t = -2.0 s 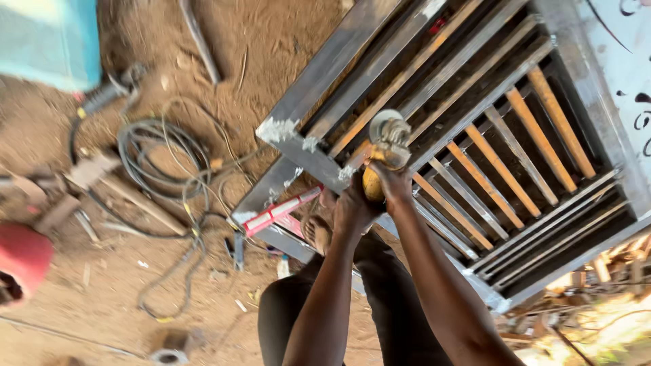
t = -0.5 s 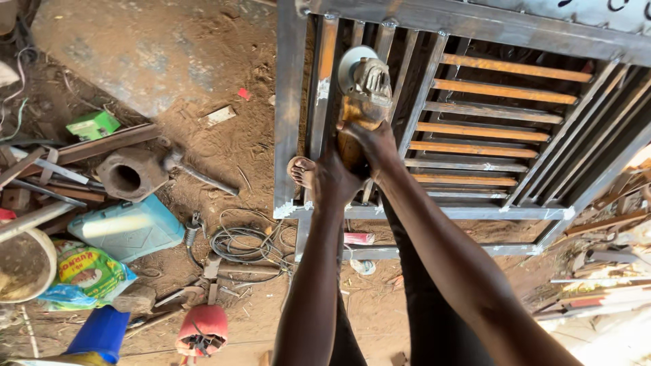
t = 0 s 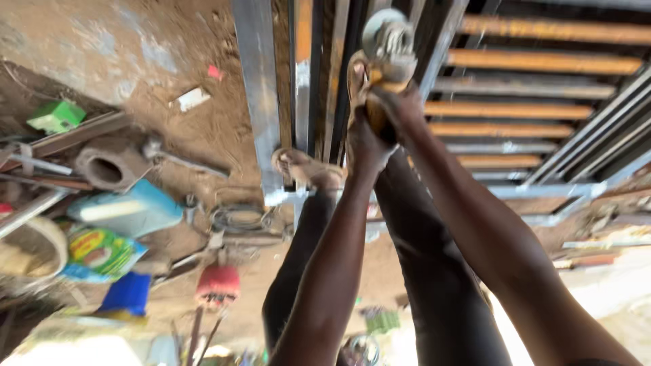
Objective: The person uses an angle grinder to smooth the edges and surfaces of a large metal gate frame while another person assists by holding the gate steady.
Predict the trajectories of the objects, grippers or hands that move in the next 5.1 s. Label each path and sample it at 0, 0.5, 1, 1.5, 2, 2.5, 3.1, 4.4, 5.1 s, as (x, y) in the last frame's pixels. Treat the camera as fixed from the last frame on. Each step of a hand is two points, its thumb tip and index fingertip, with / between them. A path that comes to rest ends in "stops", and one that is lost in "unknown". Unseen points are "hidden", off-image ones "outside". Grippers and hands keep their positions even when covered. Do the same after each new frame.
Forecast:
yellow angle grinder: (387, 71) (412, 79) (314, 59) (306, 62) (308, 58) (310, 54) (306, 56) (305, 50) (309, 51)
left hand: (405, 140)/(376, 113) (408, 152)/(378, 111) (321, 122)/(283, 85) (316, 104)/(286, 69) (330, 78)/(322, 74) (327, 100)/(294, 68) (325, 98)/(300, 78) (325, 91)/(297, 68) (323, 94)/(298, 71)
right hand: (370, 96)/(392, 87) (389, 93)/(394, 86) (291, 84)/(316, 72) (289, 71)/(314, 59) (290, 77)/(317, 61) (289, 65)/(318, 54) (287, 68)/(311, 58) (288, 60)/(311, 53) (291, 63)/(315, 54)

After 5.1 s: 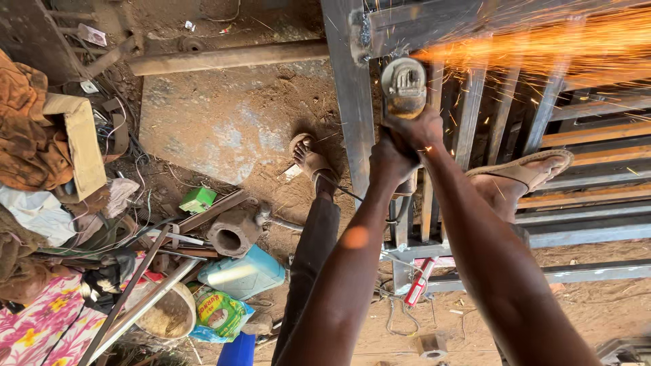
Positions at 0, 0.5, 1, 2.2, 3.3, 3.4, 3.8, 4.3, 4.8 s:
yellow angle grinder: (405, 107) (404, 105) (404, 105) (391, 101) (494, 90) (495, 89) (492, 79) (496, 74) (466, 83)
left hand: (424, 148)/(394, 126) (423, 153)/(396, 133) (422, 149)/(393, 127) (425, 142)/(389, 122) (487, 141)/(465, 98) (488, 141)/(464, 98) (481, 126)/(455, 89) (485, 125)/(461, 82) (477, 129)/(445, 110)
right hand: (387, 120)/(408, 106) (386, 118)/(409, 103) (384, 116)/(414, 103) (376, 118)/(401, 101) (469, 95)/(493, 91) (466, 96)/(501, 89) (465, 86)/(502, 73) (471, 81)/(508, 72) (447, 97)/(466, 87)

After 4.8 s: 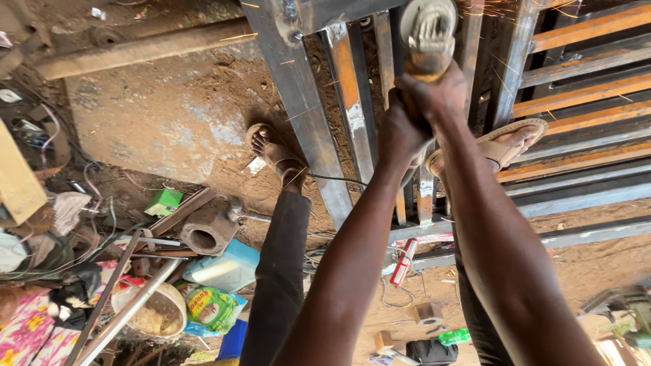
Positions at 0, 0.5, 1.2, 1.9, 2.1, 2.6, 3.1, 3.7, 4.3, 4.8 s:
yellow angle grinder: (426, 63) (410, 87) (440, 65) (435, 66) (438, 68) (430, 68) (440, 65) (440, 61) (435, 54) (436, 67)
left hand: (440, 114)/(406, 94) (428, 130)/(396, 115) (448, 123)/(422, 109) (452, 121)/(422, 103) (454, 122)/(423, 102) (454, 124)/(420, 104) (458, 121)/(423, 96) (451, 116)/(421, 95) (443, 123)/(416, 103) (452, 125)/(425, 107)
right hand: (405, 80)/(429, 66) (389, 102)/(411, 90) (415, 83)/(438, 63) (416, 84)/(432, 72) (414, 82)/(443, 61) (408, 85)/(428, 72) (416, 83)/(439, 72) (415, 79)/(452, 56) (411, 71)/(433, 61) (413, 85)/(433, 74)

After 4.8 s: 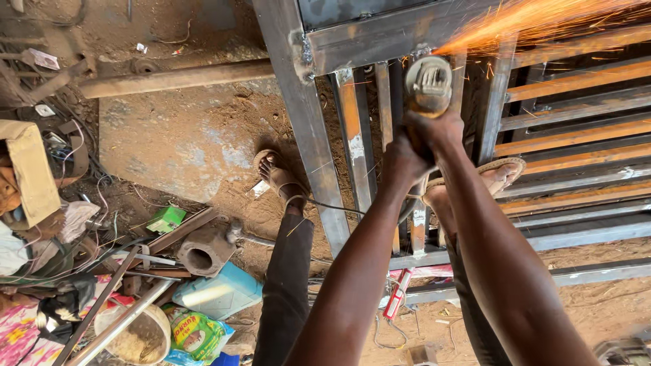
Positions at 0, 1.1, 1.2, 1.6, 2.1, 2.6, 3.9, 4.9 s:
yellow angle grinder: (427, 104) (496, 92) (497, 89) (500, 85) (508, 84) (500, 77) (466, 106) (503, 88)
left hand: (442, 153)/(418, 137) (488, 139)/(465, 99) (488, 138)/(466, 99) (490, 136)/(470, 92) (499, 132)/(476, 91) (515, 127)/(481, 87) (478, 156)/(447, 132) (510, 130)/(474, 103)
right hand: (407, 117)/(425, 110) (472, 95)/(495, 93) (473, 91)/(497, 88) (480, 88)/(503, 86) (486, 86)/(510, 83) (482, 85)/(519, 72) (446, 122)/(469, 111) (482, 91)/(498, 87)

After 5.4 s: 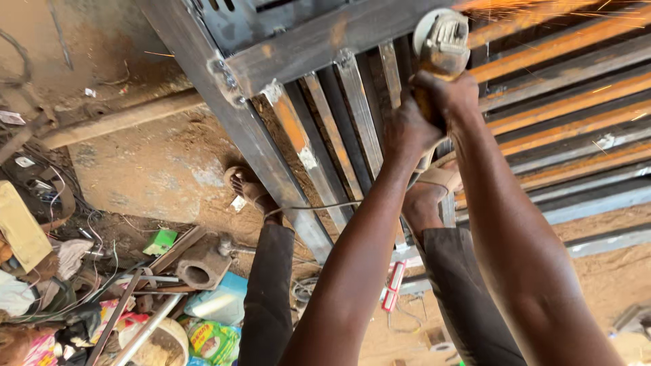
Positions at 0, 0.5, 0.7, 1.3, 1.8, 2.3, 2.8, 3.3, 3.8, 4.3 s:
yellow angle grinder: (439, 67) (446, 68) (445, 58) (424, 88) (280, 109) (280, 100) (296, 105) (281, 98) (286, 96) (290, 107)
left hand: (447, 129)/(413, 98) (450, 123)/(416, 91) (447, 124)/(414, 92) (424, 135)/(395, 102) (325, 152)/(293, 129) (302, 145)/(272, 116) (312, 152)/(291, 122) (303, 145)/(279, 116) (306, 146)/(289, 121) (314, 156)/(289, 128)
right hand: (419, 81)/(434, 74) (425, 74)/(436, 69) (426, 71)/(436, 70) (398, 95)/(421, 86) (269, 136)/(295, 105) (260, 125)/(294, 101) (268, 125)/(303, 103) (265, 121)/(293, 95) (262, 117)/(295, 95) (270, 132)/(299, 103)

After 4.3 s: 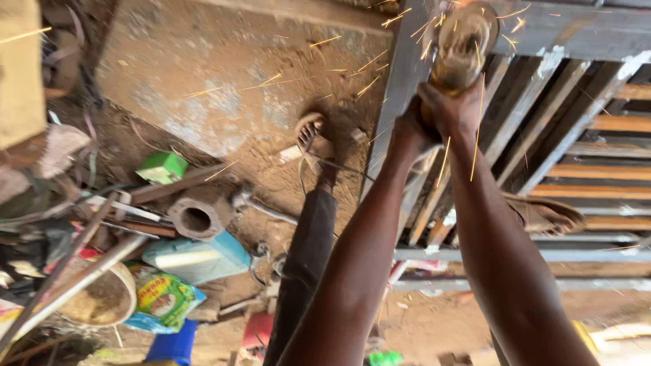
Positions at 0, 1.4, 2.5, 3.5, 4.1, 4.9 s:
yellow angle grinder: (455, 69) (450, 81) (466, 88) (413, 84) stops
left hand: (453, 134)/(425, 92) (457, 142)/(428, 100) (456, 144)/(427, 103) (422, 129)/(389, 109) (424, 135)/(398, 117) (417, 137)/(394, 121)
right hand: (423, 88)/(465, 70) (429, 101)/(468, 87) (432, 103)/(468, 90) (392, 105)/(409, 93) (402, 99)/(420, 83) (399, 101)/(421, 87)

